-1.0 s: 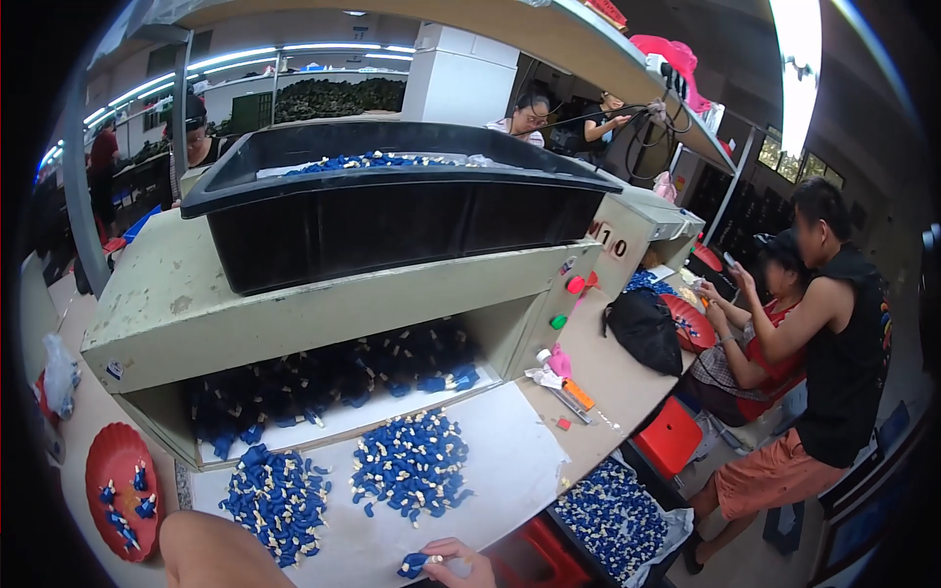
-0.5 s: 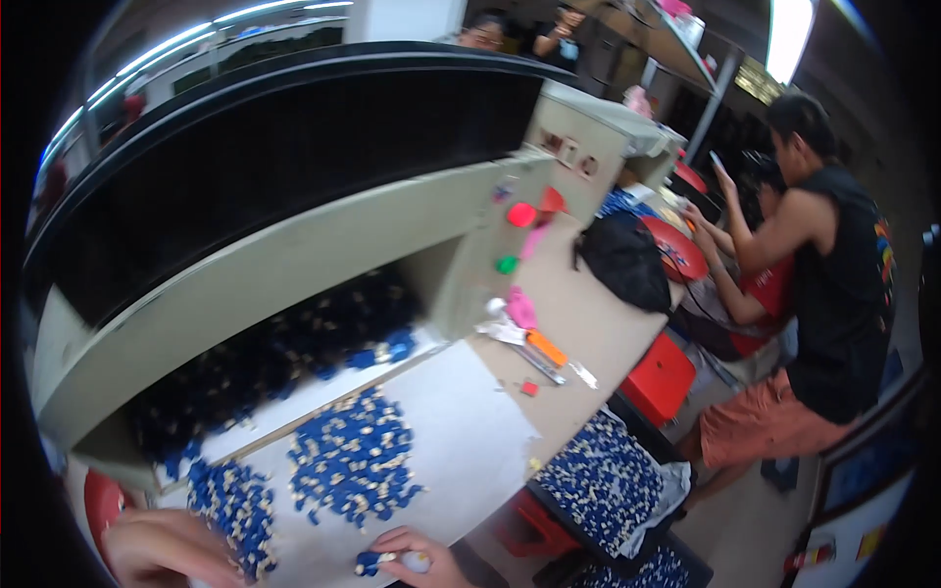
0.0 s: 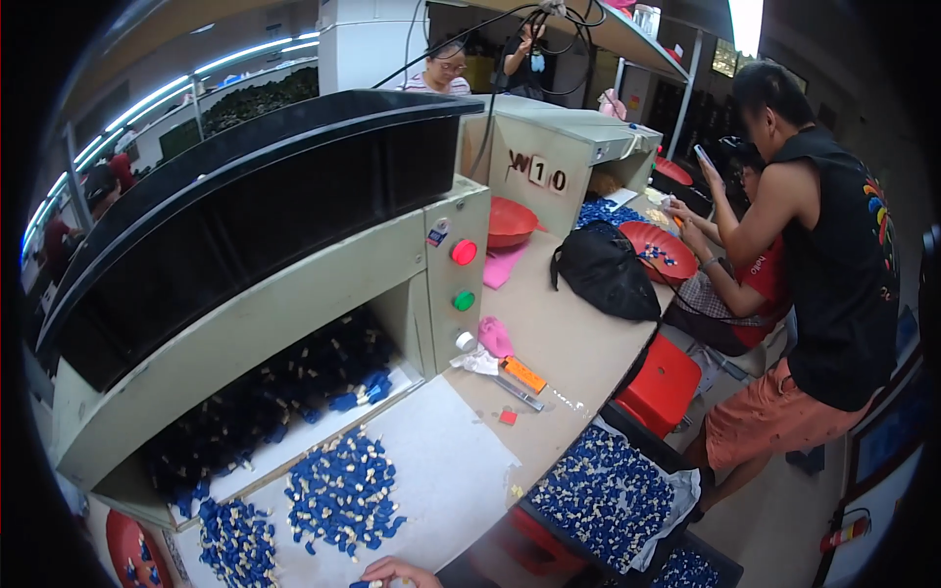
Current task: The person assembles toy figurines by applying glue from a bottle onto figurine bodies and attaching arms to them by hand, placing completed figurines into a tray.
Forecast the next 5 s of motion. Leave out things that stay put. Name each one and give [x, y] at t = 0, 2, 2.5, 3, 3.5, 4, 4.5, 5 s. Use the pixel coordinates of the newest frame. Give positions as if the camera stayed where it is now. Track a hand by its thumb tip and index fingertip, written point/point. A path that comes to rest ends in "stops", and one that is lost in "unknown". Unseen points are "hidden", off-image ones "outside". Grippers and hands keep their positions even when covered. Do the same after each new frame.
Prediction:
white glue bottle with yellow nozzle: hidden [393, 581] [392, 582] [396, 586] [420, 562] [393, 582] outside outside
blue figurine body: [362, 584] [353, 583] [352, 583] [355, 587] [383, 562] outside outside outside
right hand: outside/[369, 581] [363, 585]/[359, 570] outside/[365, 580] [364, 587]/[360, 575] [387, 567]/[391, 555] outside/[365, 579] outside/[343, 584] outside/[370, 582]

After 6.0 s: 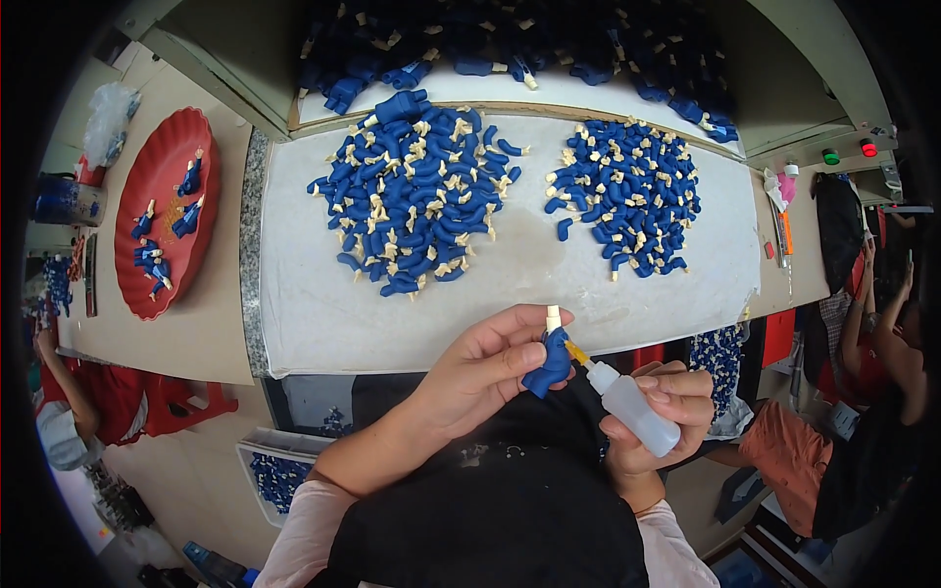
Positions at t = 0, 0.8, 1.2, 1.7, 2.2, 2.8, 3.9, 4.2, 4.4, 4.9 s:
white glue bottle with yellow nozzle: [634, 409] [627, 413] [618, 415] [614, 418] [620, 415] [698, 344] [516, 238] [599, 309] [624, 349] [612, 370]
blue figurine body: [550, 359] [548, 358] [544, 351] [540, 344] [546, 356] [506, 327] [423, 341] [487, 343] [519, 346] [528, 348]
blue figurine arm: hidden hidden hidden hidden hidden hidden hidden [549, 290] [567, 324] [559, 341]
left hand: [538, 348]/[566, 318] [536, 347]/[561, 316] [538, 346]/[548, 308] [539, 346]/[551, 306] [539, 345]/[560, 313] [490, 320]/[511, 281] [405, 338]/[427, 296] [469, 337]/[484, 299] [505, 344]/[517, 307] [525, 355]/[528, 314]
right hand: [583, 424]/[650, 398] [575, 426]/[644, 406] [569, 433]/[632, 407] [567, 436]/[629, 405] [570, 436]/[634, 402] [670, 348]/[702, 324] [506, 244]/[512, 225] [546, 303]/[553, 286] [568, 337]/[574, 317] [565, 363]/[573, 338]

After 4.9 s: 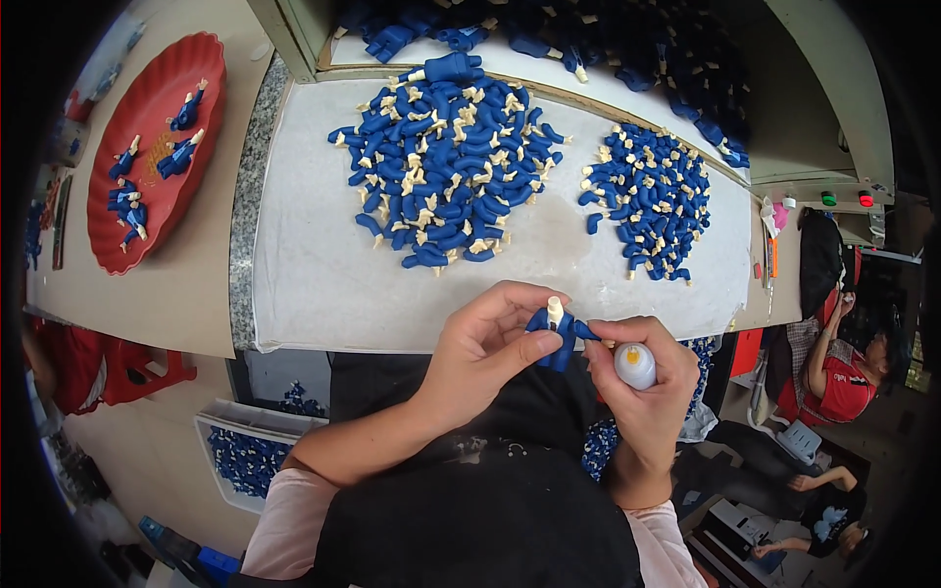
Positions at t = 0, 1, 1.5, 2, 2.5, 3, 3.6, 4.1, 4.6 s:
white glue bottle with yellow nozzle: [635, 365] [620, 355] [606, 340] [605, 308] [597, 318] [599, 322] [598, 327] [606, 323] [615, 331]
blue figurine body: [554, 337] [548, 324] [547, 321] [545, 313] [542, 312] [547, 305] [556, 311] [564, 308] [569, 312]
blue figurine arm: [585, 332] [574, 328] [569, 318] [564, 308] [559, 309] [565, 305] [572, 313] [580, 309] hidden
left hand: [552, 344]/[557, 303] [546, 339]/[551, 308] [539, 328]/[551, 298] [542, 318]/[542, 287] [537, 318]/[540, 288] [545, 314]/[547, 284] [546, 323]/[550, 292] [551, 320]/[555, 289] [556, 321]/[563, 291]
right hand: [588, 355]/[600, 331] [579, 349]/[589, 328] [571, 339]/[580, 322] [570, 317]/[580, 308] [563, 322]/[574, 314] [565, 321]/[578, 311] [567, 325]/[581, 319] [573, 323]/[585, 317] [582, 325]/[586, 315]

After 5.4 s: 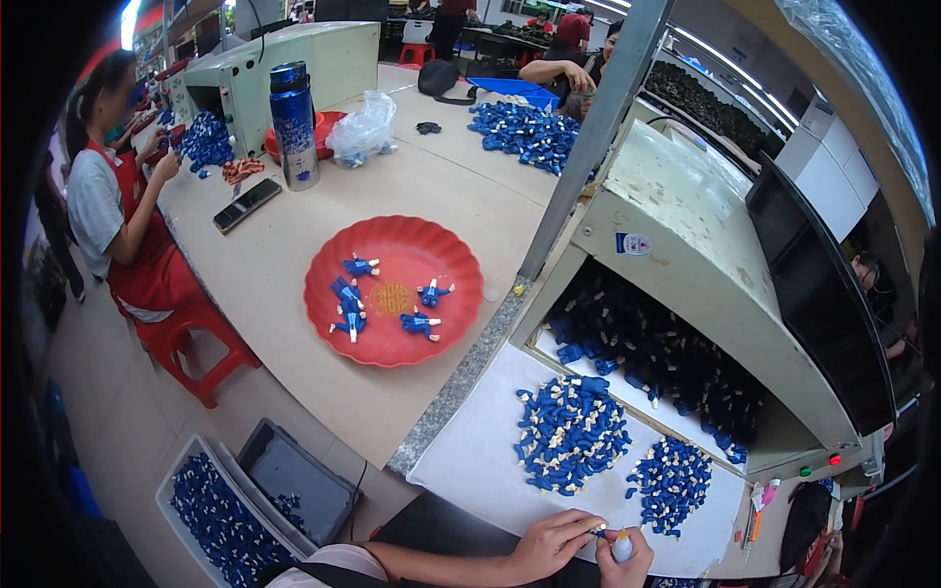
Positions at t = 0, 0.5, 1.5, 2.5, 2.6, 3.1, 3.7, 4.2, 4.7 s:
white glue bottle with yellow nozzle: [620, 547] [620, 546] [621, 546] [641, 534] [643, 534] [636, 538] [631, 522] [627, 526] [610, 552]
blue figurine body: [598, 532] [598, 531] [599, 531] [595, 518] [596, 518] [589, 522] [593, 496] [594, 500] [606, 513]
left hand: [587, 536]/[598, 520] [587, 534]/[597, 517] [587, 535]/[600, 519] [340, 259]/[341, 261] [342, 257]/[343, 260] [350, 261]/[345, 258] [594, 511]/[600, 483] [590, 509]/[596, 490] [592, 498]/[612, 487]
right hand: [603, 544]/[608, 538] [603, 543]/[609, 536] [602, 541]/[608, 537] [612, 526]/[622, 520] [613, 527]/[623, 521] [607, 529]/[615, 524] [607, 511]/[612, 506] [601, 514]/[614, 504] [600, 528]/[624, 512]

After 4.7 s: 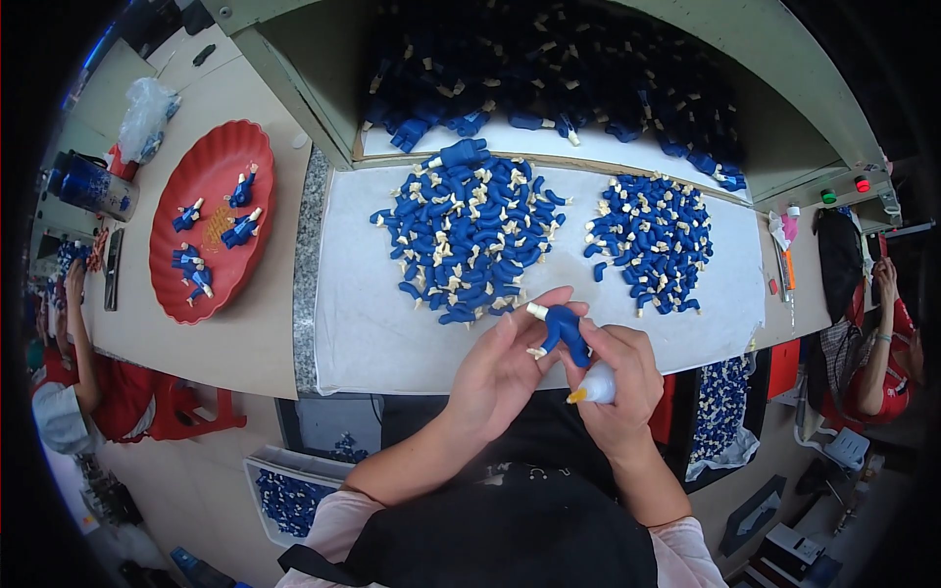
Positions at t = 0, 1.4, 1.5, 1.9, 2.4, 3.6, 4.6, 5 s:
white glue bottle with yellow nozzle: [597, 387] [604, 410] [598, 406] [591, 402] [597, 406] [637, 371] [648, 354] [646, 382]
blue figurine body: [565, 331] [578, 358] [571, 351] [568, 339] [572, 348] [571, 341] [580, 355] [566, 346]
blue figurine arm: hidden hidden hidden hidden hidden [583, 310] [600, 334] [592, 341]
left hand: [527, 320]/[558, 287] [557, 338]/[590, 333] [549, 328]/[583, 323] [544, 322]/[581, 309] [545, 326]/[580, 315] [539, 332]/[569, 294] [564, 345]/[584, 315] [563, 347]/[568, 314]
right hand: [571, 351]/[589, 322] [576, 373]/[589, 354] [576, 367]/[590, 347] [581, 367]/[582, 344] [582, 369]/[589, 345] [591, 366]/[610, 329] [602, 345]/[614, 318] [611, 361]/[622, 330]

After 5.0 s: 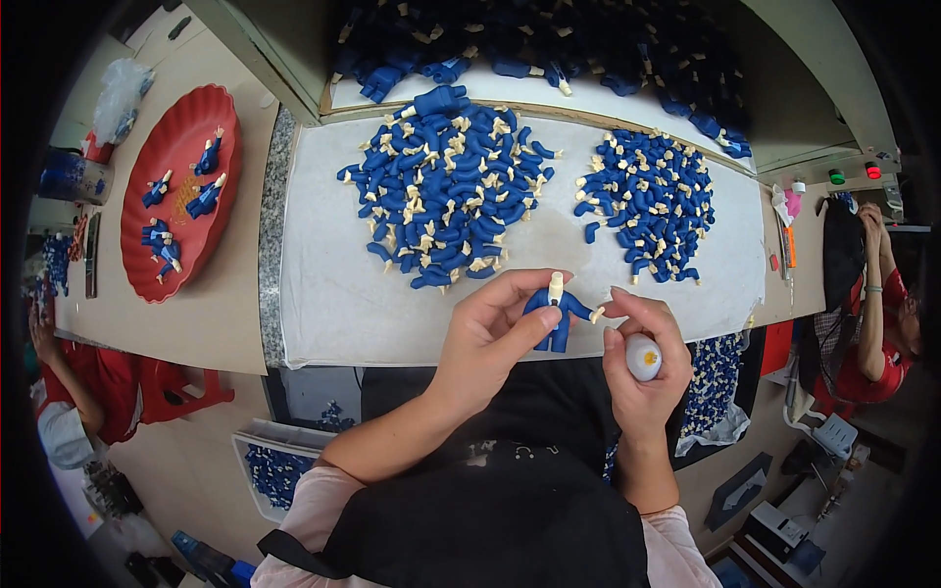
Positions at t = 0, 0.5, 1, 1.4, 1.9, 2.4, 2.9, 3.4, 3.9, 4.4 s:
white glue bottle with yellow nozzle: [643, 357] [626, 345] [628, 343] [622, 341] [621, 335] [622, 331] [618, 333] [620, 349] [606, 334] [652, 331]
blue figurine body: [554, 315] [561, 315] [561, 315] [563, 317] [560, 314] [560, 313] [555, 314] [547, 324] [542, 320] [538, 304]
blue figurine arm: [584, 310] [588, 318] [587, 319] [587, 322] [585, 318] [585, 317] [582, 318] [576, 312] [567, 303] [563, 280]
left hand: [551, 316]/[557, 278] [562, 329]/[568, 290] stops
right hand: [603, 333]/[617, 299] [577, 328]/[592, 309] [582, 334]/[588, 313] [579, 332]/[590, 315] [579, 328]/[588, 314] [581, 326]/[588, 312] [577, 325]/[583, 313] [585, 333]/[596, 308] [567, 324]/[587, 283] [615, 313]/[626, 294]

